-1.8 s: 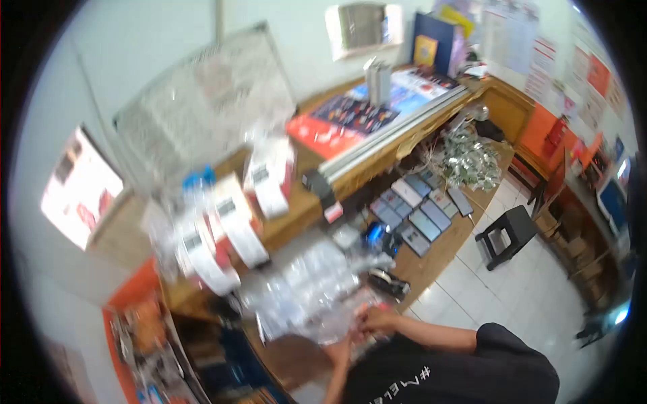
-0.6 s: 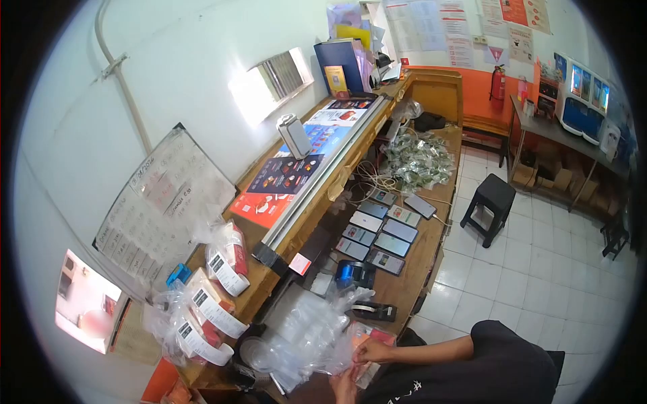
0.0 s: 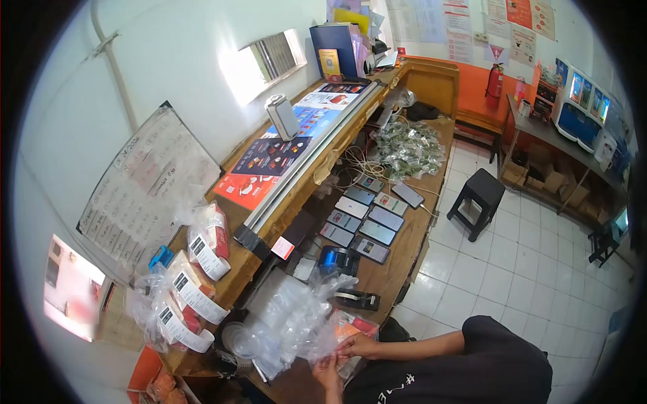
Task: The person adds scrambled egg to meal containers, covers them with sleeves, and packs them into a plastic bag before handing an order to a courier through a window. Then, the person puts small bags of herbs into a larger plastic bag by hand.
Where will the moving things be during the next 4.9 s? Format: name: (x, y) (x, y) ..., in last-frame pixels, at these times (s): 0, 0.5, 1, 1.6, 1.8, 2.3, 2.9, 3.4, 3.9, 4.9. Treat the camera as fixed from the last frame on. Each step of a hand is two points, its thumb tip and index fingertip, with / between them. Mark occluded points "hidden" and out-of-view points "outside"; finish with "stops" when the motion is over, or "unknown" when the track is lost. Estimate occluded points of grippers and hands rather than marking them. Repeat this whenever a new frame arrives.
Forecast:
left hand: (333, 354)/(329, 352) (336, 355)/(333, 352) (336, 354)/(333, 351) (338, 350)/(336, 351) (339, 351)/(337, 352) (344, 353)/(339, 352) (432, 353)/(427, 361) (343, 310)/(335, 315) (307, 233)/(298, 236) (344, 302)/(339, 307)
right hand: (338, 353)/(336, 351) (340, 353)/(337, 351) (341, 352)/(339, 350) (341, 348)/(339, 345) (340, 349)/(338, 347) (336, 298)/(335, 298) (306, 248)/(294, 246) (323, 246)/(310, 244) (320, 180)/(310, 179) (323, 201)/(320, 205)

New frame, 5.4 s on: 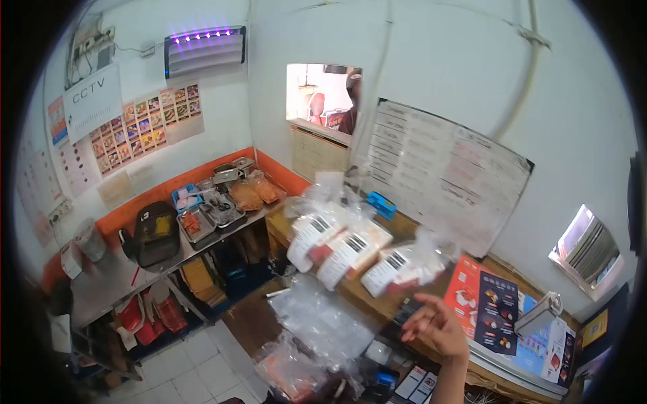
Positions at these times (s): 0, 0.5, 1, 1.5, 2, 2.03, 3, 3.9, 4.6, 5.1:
white paper receipt: hidden hidden (301, 122) (314, 128) (290, 145) (287, 153) outside outside (270, 382) (267, 378)
left hand: outside (232, 307)/(227, 305) (231, 297)/(231, 303) (232, 296)/(231, 302) (232, 299)/(231, 303) (231, 295)/(230, 299) outside outside (268, 368)/(271, 365) (274, 361)/(274, 350)
right hand: (419, 324)/(416, 297) (306, 144)/(306, 152) (311, 134)/(312, 143) (324, 120)/(322, 130) (304, 149)/(310, 144) (301, 157)/(307, 151) outside outside (279, 388)/(282, 391) (287, 370)/(301, 373)

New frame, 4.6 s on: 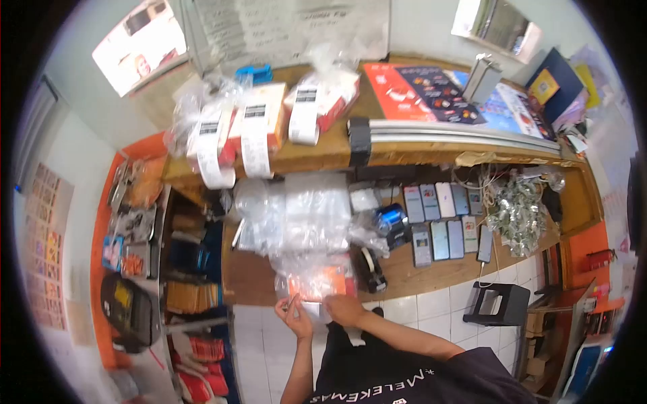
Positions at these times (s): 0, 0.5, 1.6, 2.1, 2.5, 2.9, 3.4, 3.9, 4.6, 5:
clear plastic bag of meal boxes: (316, 282) (315, 278) (534, 63) (499, 46) (509, 47) (523, 49) hidden hidden hidden hidden
white paper receipt: (314, 311) (309, 311) (550, 75) (489, 28) hidden hidden hidden hidden hidden hidden
large clear plastic bag: (553, 180) (553, 180) (553, 180) (553, 180) (553, 180) (553, 180) (558, 175) (579, 195) (574, 220) (574, 268)
left hand: (299, 301)/(298, 296) (296, 291)/(286, 282) (554, 161)/(551, 156) (496, 202)/(485, 196) unknown
right hand: (326, 307)/(331, 307) (313, 287)/(326, 276) (546, 20)/(545, 24) (515, 19)/(513, 22) unknown

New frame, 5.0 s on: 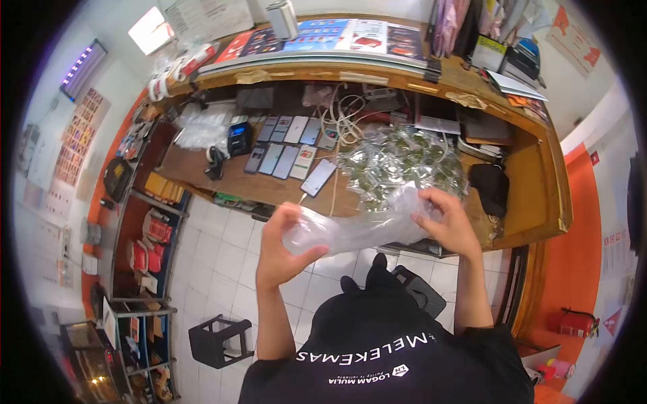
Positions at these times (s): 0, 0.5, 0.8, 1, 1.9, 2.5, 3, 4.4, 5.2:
large clear plastic bag: (359, 228) (288, 266) (313, 255) (272, 258) (309, 224) (365, 181) (375, 158) (436, 65) (359, 142)
handful of small herb packets: hidden hidden hidden hidden hidden hidden (398, 145) (379, 158) (368, 145)
left hand: (321, 239)/(308, 221) (270, 296)/(258, 283) (295, 300)/(289, 272) (275, 296)/(275, 275) (303, 312)/(301, 292) (336, 287)/(304, 248) (345, 263)/(308, 230) (416, 141)/(393, 111) (324, 137)/(268, 119)
right hand: (414, 218)/(415, 201) (395, 286)/(392, 267) (338, 283)/(341, 279) (345, 267)/(350, 265) (352, 257)/(323, 238) (392, 201)/(373, 173) (397, 162)/(384, 146) (386, 143)/(383, 154) (426, 200)/(413, 181)

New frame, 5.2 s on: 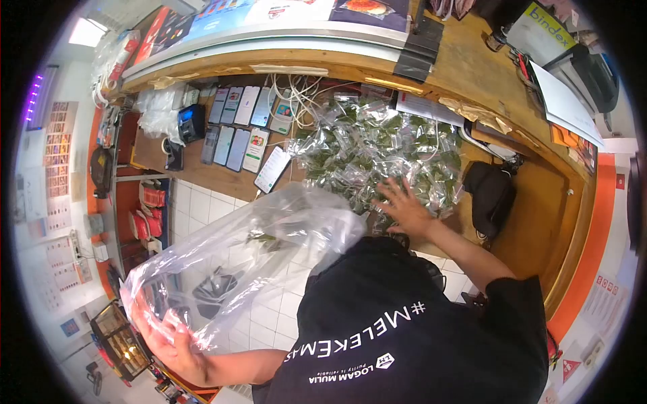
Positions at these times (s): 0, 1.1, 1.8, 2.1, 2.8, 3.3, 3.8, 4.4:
large clear plastic bag: (243, 258) (242, 287) (273, 234) (259, 225) (239, 233) (246, 231) (224, 233) (199, 278)
handful of small herb packets: (265, 239) (255, 267) hidden hidden hidden hidden hidden hidden
handful of small herb packets: (384, 202) (271, 251) hidden hidden hidden hidden hidden hidden
handful of small herb packets: hidden (349, 121) (383, 135) (356, 165) (274, 207) (245, 223) (248, 213) hidden
left hand: (179, 327)/(134, 297) (215, 351)/(171, 330) (273, 275)/(228, 215) (293, 258)/(261, 192) (220, 285)/(176, 233) (233, 267)/(193, 211) (184, 310)/(147, 283) (178, 333)/(143, 317)
right hand: (389, 228)/(376, 202) (357, 132)/(347, 116) (409, 150)/(400, 104) (385, 176)/(353, 119) (271, 182)/(270, 189) (244, 188)/(245, 193) (273, 136)/(263, 133) (327, 152)/(321, 141)

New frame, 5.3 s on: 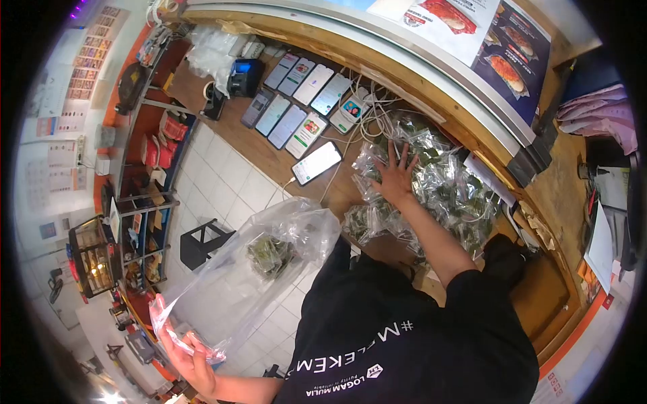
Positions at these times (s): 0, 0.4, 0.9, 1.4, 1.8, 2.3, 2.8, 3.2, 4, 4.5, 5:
large clear plastic bag: (248, 273) (240, 300) (289, 293) (337, 224) (323, 233) (244, 253) (247, 260) (267, 259) (281, 265) (257, 280) (231, 286)
handful of small herb packets: (384, 167) (392, 159) (409, 158) (330, 197) (326, 226) hidden hidden hidden hidden hidden hidden
handful of small herb packets: hidden hidden hidden hidden (406, 143) (406, 131) (418, 130) (409, 148) (297, 260) hidden hidden
handful of small herb packets: hidden hidden hidden hidden hidden hidden hidden hidden (379, 152) (400, 140) (383, 164)
left hand: (199, 343)/(155, 311) (197, 351)/(151, 322) (251, 335)/(200, 267) (299, 256)/(265, 175) (285, 273)/(256, 198) (203, 311)/(162, 274) (192, 315)/(160, 282) (219, 323)/(182, 282) (245, 311)/(210, 260) (212, 341)/(169, 305) (182, 342)/(145, 312)
right hand: (373, 180)/(377, 157) (390, 162)/(384, 151) (412, 166)/(414, 144) (346, 221)/(340, 195) (377, 206)/(361, 198) (396, 140)/(409, 117) (413, 135)/(413, 122) (419, 160)/(412, 143) (326, 271)/(298, 240) (399, 145)/(404, 131) (384, 178)/(379, 164)

